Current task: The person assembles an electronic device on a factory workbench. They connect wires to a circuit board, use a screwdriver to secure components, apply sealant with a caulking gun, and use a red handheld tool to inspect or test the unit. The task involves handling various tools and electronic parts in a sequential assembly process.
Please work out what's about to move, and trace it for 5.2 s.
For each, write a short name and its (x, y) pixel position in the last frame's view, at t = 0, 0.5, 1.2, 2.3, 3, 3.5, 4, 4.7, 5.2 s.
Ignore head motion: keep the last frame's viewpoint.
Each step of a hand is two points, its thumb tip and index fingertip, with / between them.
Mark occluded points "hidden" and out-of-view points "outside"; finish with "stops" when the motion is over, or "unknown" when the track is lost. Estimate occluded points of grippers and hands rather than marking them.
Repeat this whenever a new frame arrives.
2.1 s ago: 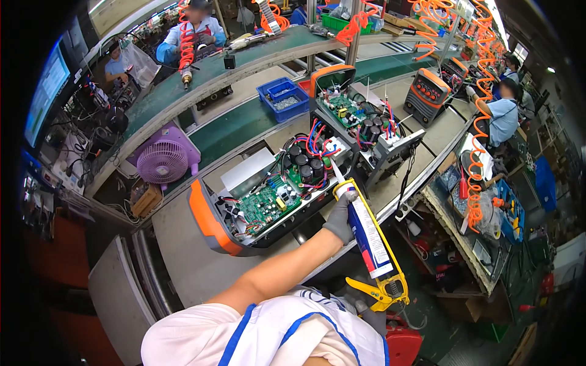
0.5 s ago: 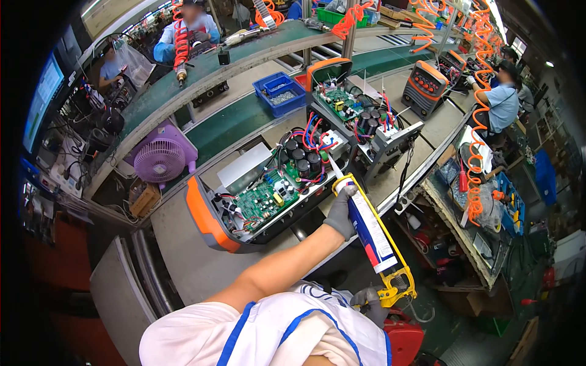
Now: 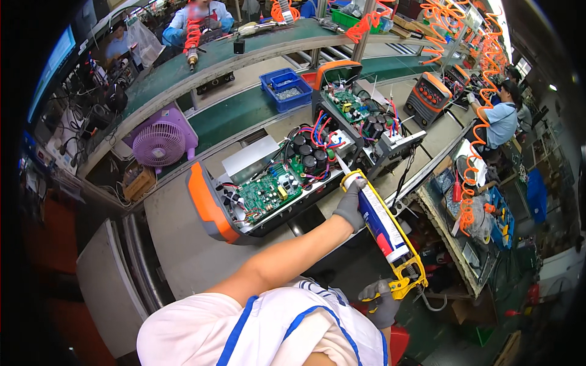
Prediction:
yellow caulking gun with sealant tube: (384, 227) (382, 236) (356, 237) (327, 231) (356, 284) (355, 284) (378, 272) (418, 237) (330, 83)
left hand: (363, 180)/(371, 187) (362, 186)/(371, 195) (334, 173)/(345, 188) (331, 167)/(335, 180) (344, 221)/(349, 230) (347, 247)/(350, 245) (378, 283)/(384, 252) (238, 228)/(225, 213) (225, 207)/(204, 203)
right hand: (382, 283)/(381, 284) (385, 296)/(384, 295) (351, 297)/(360, 293) (330, 293)/(341, 275) (381, 334)/(362, 326) (371, 331)/(355, 329) (397, 315)/(375, 323) (418, 287)/(401, 284) (395, 108)/(373, 120)

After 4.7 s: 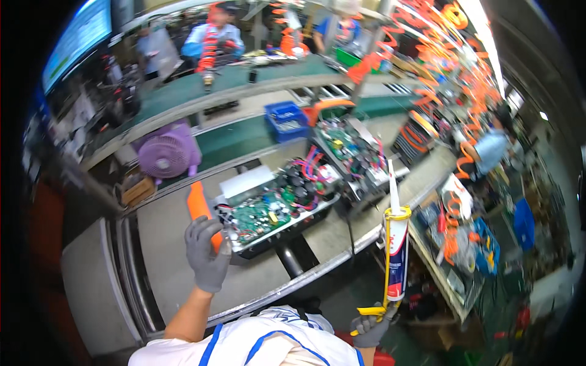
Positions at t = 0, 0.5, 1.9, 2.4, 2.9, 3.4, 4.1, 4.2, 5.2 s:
yellow caulking gun with sealant tube: (396, 261) (318, 121) (161, 106) stops
open welding machine with orange end panel: (266, 209) (266, 205) (265, 210) (261, 213) (257, 213) (243, 216) (231, 222) (233, 221) (268, 211)
red squeeze bottle with nozzle: (441, 222) (441, 222) (441, 222) (441, 222) (441, 222) (441, 222) (435, 208) (437, 210) (366, 218)
left hand: (230, 244)/(220, 229) (219, 225)/(200, 219) (229, 249)/(193, 243) (226, 244)/(189, 239) (213, 246)/(180, 237) (190, 244)/(166, 236) (178, 255)/(158, 247) (178, 258)/(158, 248) (210, 252)/(185, 240)
right hand: (397, 308)/(379, 304) (374, 144)/(354, 155) (340, 152)/(335, 141) (336, 182)/(339, 177) (338, 197)/(341, 186) (354, 240)/(352, 233) (434, 217)/(442, 212) (434, 217)/(440, 213) (381, 221)/(369, 211)

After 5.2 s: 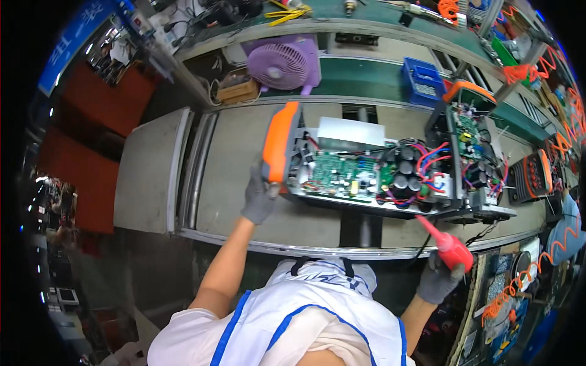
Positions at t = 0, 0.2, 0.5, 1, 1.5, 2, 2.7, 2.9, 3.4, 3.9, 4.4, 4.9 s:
red squeeze bottle with nozzle: (451, 250) (380, 230) (315, 219) (327, 168) (311, 159) (311, 157) (314, 162) (313, 155) (345, 156) (325, 181) (327, 184) (319, 200)
left hand: (276, 183)/(256, 158) (277, 188)/(260, 154) (282, 186)/(261, 153) (285, 185)/(254, 152) (292, 187)/(257, 156) (292, 188)/(257, 156) (290, 188)/(258, 154) (291, 188)/(259, 153) (294, 185)/(261, 153) stops
right hand: (462, 264)/(457, 241) (400, 248)/(406, 220) (313, 240)/(339, 217) (310, 191)/(324, 167) (307, 184)/(309, 162) (308, 183)/(311, 161) (310, 187)/(314, 164) (308, 174)/(316, 155) (336, 167)/(354, 158) (319, 193)/(337, 176) (321, 195)/(339, 179) (320, 216)/(331, 195)

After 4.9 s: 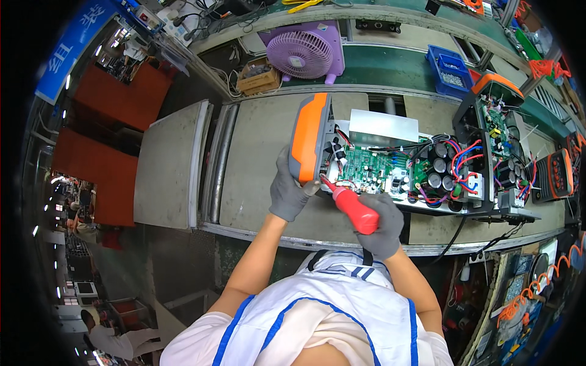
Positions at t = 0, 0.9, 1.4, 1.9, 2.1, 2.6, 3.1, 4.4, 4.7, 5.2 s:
open welding machine with orange end panel: (387, 160) (387, 161) (391, 160) (391, 160) (390, 161) (388, 162) (391, 162) (396, 142) stops
red squeeze bottle with nozzle: (355, 210) (336, 212) (387, 190) (381, 183) (383, 186) (384, 193) (410, 195) (379, 185) (379, 189) (380, 194)
left hand: (325, 184)/(286, 146) (324, 182)/(287, 148) (317, 181)/(281, 147) (315, 181)/(279, 146) (314, 181)/(279, 146) (312, 181)/(277, 146) (326, 185)/(282, 151) (339, 116)/(311, 87) (339, 117)/(310, 91) (339, 120)/(310, 94)
right hand: (350, 218)/(363, 197) (343, 230)/(340, 204) (375, 193)/(398, 179) (370, 185)/(390, 173) (372, 188)/(391, 177) (376, 195)/(393, 182) (420, 196)/(421, 185) (374, 191)/(387, 177) (375, 194)/(387, 179) (372, 200)/(388, 185)

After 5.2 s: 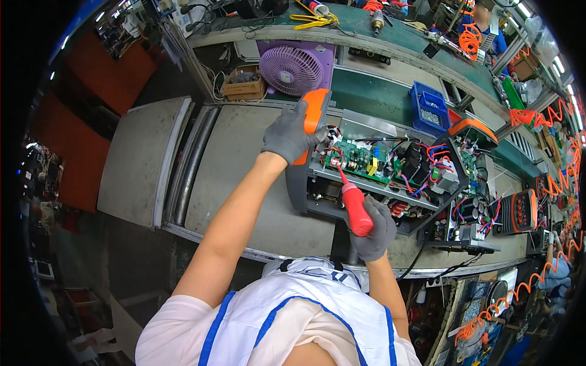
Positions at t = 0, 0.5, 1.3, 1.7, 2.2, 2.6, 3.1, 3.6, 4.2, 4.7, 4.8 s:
open welding machine with orange end panel: (375, 167) (375, 172) (374, 176) (375, 179) (373, 183) stops
red squeeze bottle with nozzle: (356, 209) (353, 211) (358, 219) (373, 220) (350, 237) (331, 229) (347, 238) (345, 233) (382, 241) (376, 226) (375, 226)
right hand: (346, 214)/(365, 200) (345, 217)/(363, 204) (351, 221)/(370, 212) (364, 224)/(386, 214) (344, 241)/(358, 231) (322, 234)/(340, 223) (338, 239)/(354, 231) (337, 237)/(352, 228) (377, 244)/(391, 237) (371, 227)/(384, 222) (369, 228)/(382, 223)

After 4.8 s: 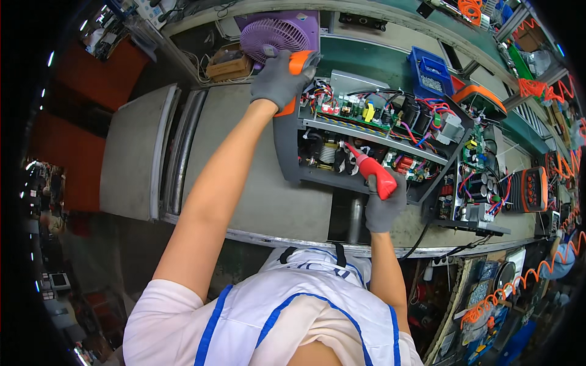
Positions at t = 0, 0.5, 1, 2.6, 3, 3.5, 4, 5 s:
open welding machine with orange end panel: (368, 131) (368, 136) (371, 136) (366, 132) (372, 131) (371, 128) (351, 153) (350, 155)
red squeeze bottle with nozzle: (376, 175) (426, 217) (442, 217) (438, 213) (460, 213) (456, 197) (448, 217) (412, 200)
left hand: (313, 71)/(288, 55) (305, 70)/(284, 53) (305, 69)/(286, 53) (303, 69)/(283, 50) (307, 72)/(288, 55) (307, 79)/(286, 56) (287, 168)/(255, 132) (287, 173)/(250, 135)
right hand: (370, 176)/(385, 171) (431, 220)/(436, 215) (438, 215)/(452, 218) (435, 213)/(447, 213) (473, 221)/(465, 211) (473, 204)/(466, 196) (467, 224)/(458, 210) (409, 199)/(428, 193)

